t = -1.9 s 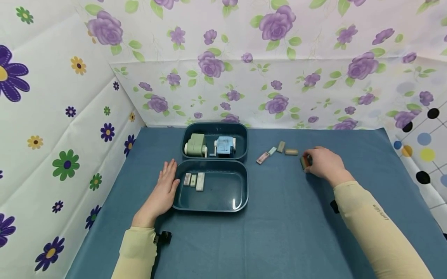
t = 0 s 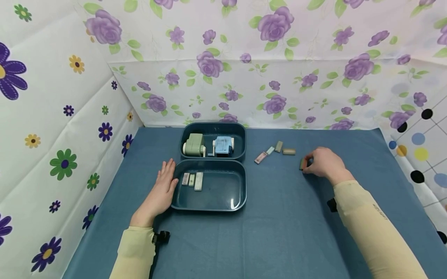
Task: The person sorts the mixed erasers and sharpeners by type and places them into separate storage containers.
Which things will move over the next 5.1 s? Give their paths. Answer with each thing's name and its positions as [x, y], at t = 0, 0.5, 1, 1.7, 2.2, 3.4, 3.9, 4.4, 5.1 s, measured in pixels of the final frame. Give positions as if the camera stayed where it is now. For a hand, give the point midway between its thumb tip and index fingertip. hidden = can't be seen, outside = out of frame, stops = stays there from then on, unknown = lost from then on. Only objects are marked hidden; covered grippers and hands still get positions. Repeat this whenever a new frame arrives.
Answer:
reddish-brown eraser: [304, 164] [304, 164] [304, 163] [304, 166] [297, 167] [271, 167] [263, 164] [249, 163] [217, 174]
right hand: [299, 167] [299, 170] [300, 167] [299, 167] [292, 169] [267, 167] [259, 165] [245, 164] [215, 175]

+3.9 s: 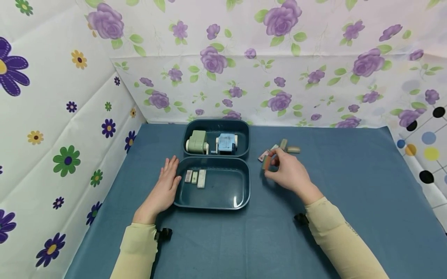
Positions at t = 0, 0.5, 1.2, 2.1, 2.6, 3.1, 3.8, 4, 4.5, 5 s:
reddish-brown eraser: [267, 163] [253, 161] [220, 172] [210, 177] stops
right hand: [263, 163] [249, 162] [218, 173] [209, 178] [208, 178] [209, 177] [211, 177] [213, 175] [237, 163] [277, 157]

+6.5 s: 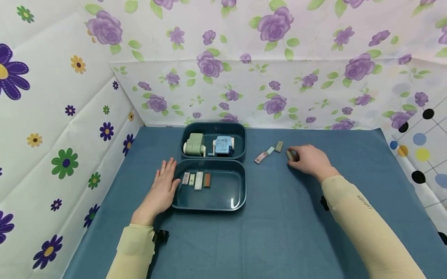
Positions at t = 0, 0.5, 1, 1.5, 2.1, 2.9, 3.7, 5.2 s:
tan eraser: [290, 155] [291, 158] [294, 160] [296, 160] [293, 162] [279, 162] [249, 166] [214, 179]
right hand: [284, 155] [287, 158] [290, 161] [290, 161] [288, 163] [276, 162] [247, 168] [213, 180]

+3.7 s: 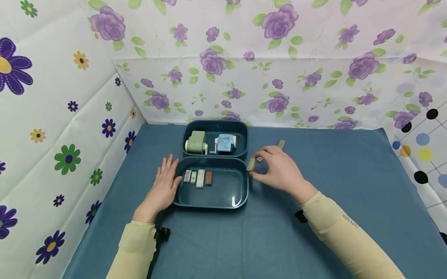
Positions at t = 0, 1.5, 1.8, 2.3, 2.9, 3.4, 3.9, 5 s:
tan eraser: [251, 164] [216, 178] stops
right hand: [249, 166] [215, 178] [214, 178] [214, 178] [214, 178] [214, 176] [216, 174] [232, 165]

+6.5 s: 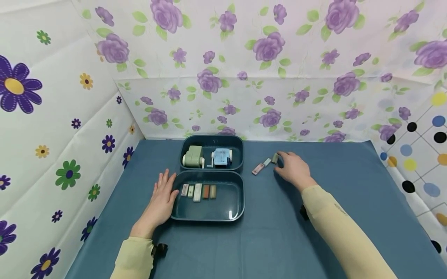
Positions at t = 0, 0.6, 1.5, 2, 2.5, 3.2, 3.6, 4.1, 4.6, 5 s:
gray-green eraser: [275, 157] [275, 158] [275, 158] [275, 158] [275, 158] [276, 158] [279, 160] [277, 164] [269, 165] [257, 168]
right hand: [273, 160] [273, 158] [273, 159] [273, 159] [273, 158] [273, 158] [275, 160] [273, 163] [266, 165] [254, 169]

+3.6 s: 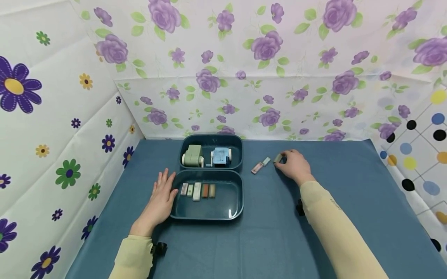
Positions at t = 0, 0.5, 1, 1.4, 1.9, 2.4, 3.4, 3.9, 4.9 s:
gray-green eraser: [278, 159] [276, 163] [268, 164] [256, 167] [244, 169] [234, 178] [220, 188] stops
right hand: [275, 159] [272, 162] [265, 165] [253, 168] [241, 170] [232, 178] [218, 187] stops

